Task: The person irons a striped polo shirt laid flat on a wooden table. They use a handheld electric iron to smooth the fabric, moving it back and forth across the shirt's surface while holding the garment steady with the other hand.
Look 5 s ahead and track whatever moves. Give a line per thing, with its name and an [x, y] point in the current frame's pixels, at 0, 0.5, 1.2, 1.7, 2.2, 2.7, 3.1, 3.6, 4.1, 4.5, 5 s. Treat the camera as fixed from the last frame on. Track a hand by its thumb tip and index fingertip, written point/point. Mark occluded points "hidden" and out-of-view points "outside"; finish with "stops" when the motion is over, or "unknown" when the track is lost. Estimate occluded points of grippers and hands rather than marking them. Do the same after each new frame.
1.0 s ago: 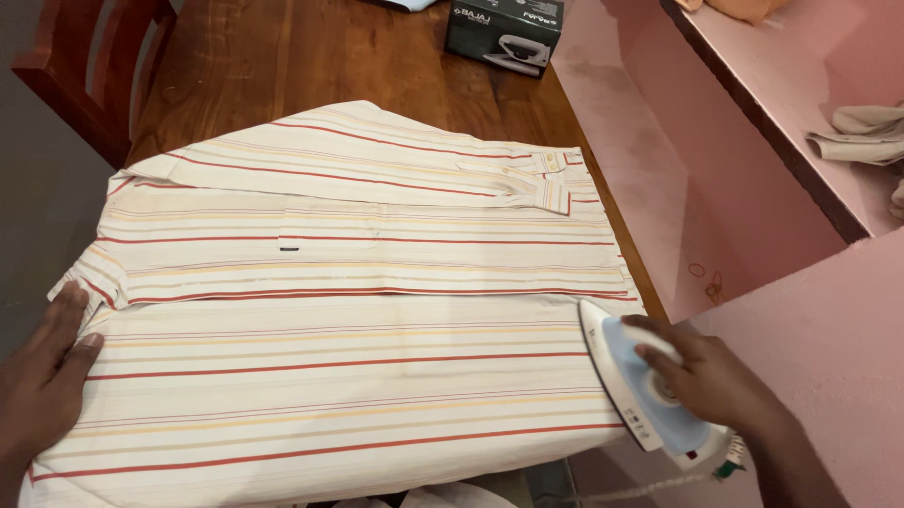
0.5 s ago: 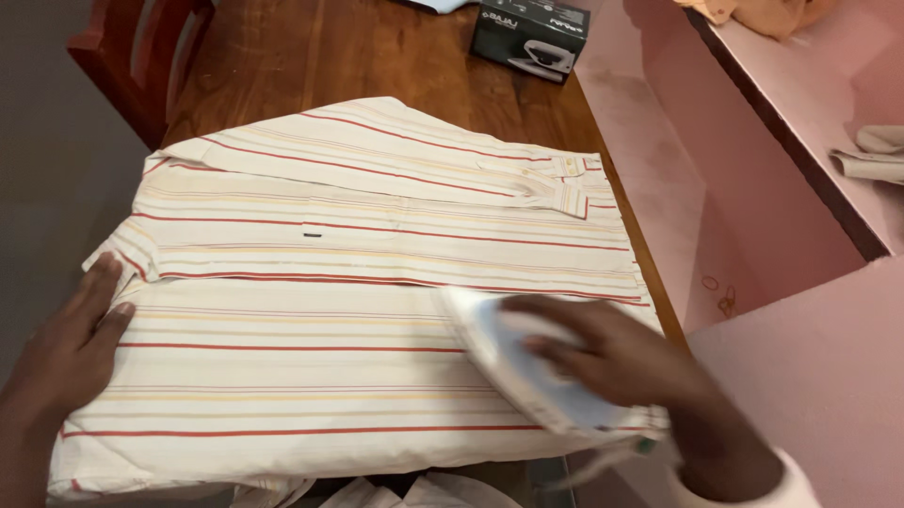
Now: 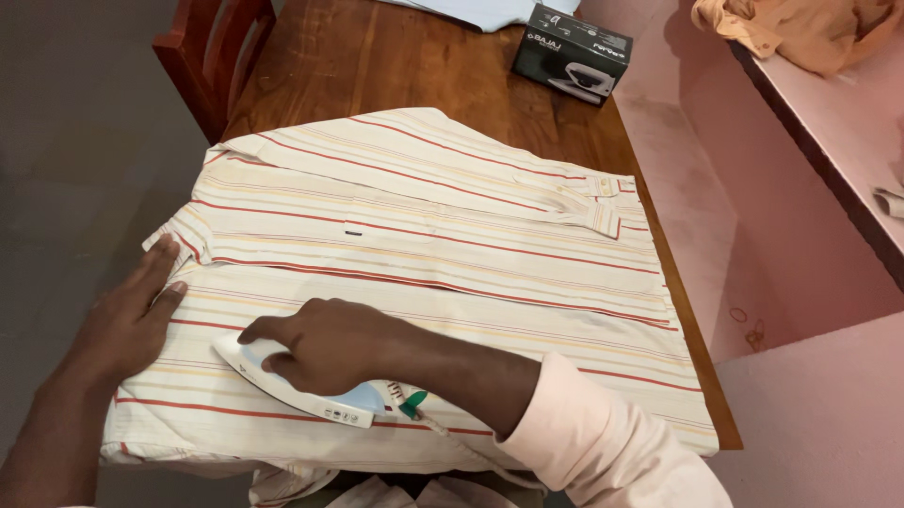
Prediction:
white and blue electric iron: [304, 378] [330, 380] [494, 367] [596, 385] [663, 405] [687, 409] [478, 384] [283, 359] [292, 320] [367, 330] [431, 342]
left hand: [178, 286]/[170, 242] [174, 283]/[166, 240] [171, 281]/[160, 239] [175, 286]/[166, 246] [173, 285]/[163, 248] [172, 289]/[162, 246] [154, 299]/[145, 252] [164, 287]/[158, 239] [168, 287]/[159, 242] [195, 277]/[198, 238] [315, 233]/[317, 199]
right hand: [266, 367]/[240, 338] [306, 375]/[278, 345] [478, 351]/[455, 317] [582, 357]/[567, 321] [652, 368]/[645, 340] [677, 372]/[670, 343] [471, 380]/[440, 340] [250, 353]/[219, 326] [262, 301]/[240, 276] [342, 317]/[322, 289] [410, 330]/[389, 297]

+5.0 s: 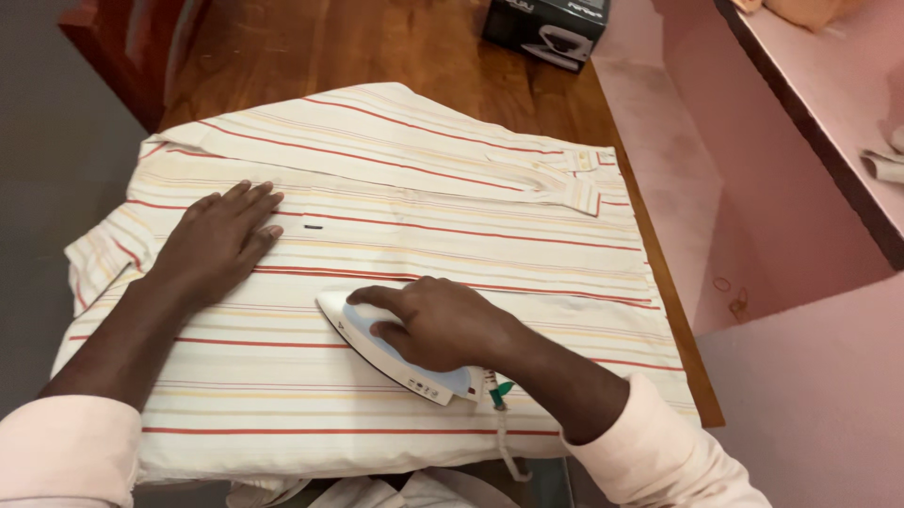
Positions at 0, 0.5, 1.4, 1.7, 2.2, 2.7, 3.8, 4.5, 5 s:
white and blue electric iron: [398, 343] [500, 347] [657, 394] [551, 247] [475, 225] [528, 227] [524, 180] [520, 186] [528, 171]
left hand: [275, 231]/[277, 194] [287, 237]/[289, 202] [294, 238]/[291, 202] [355, 248]/[358, 206] [402, 298]/[402, 248] [403, 298]/[404, 248] [346, 181]/[333, 136] [343, 190]/[323, 148] [335, 180]/[319, 143]
right hand: [374, 333]/[353, 297] [485, 330]/[468, 297] [638, 369]/[626, 327] [549, 232]/[543, 193] [454, 203]/[455, 182] [511, 202]/[513, 181] [499, 150]/[517, 139] [499, 152]/[521, 143] [514, 137]/[524, 109]

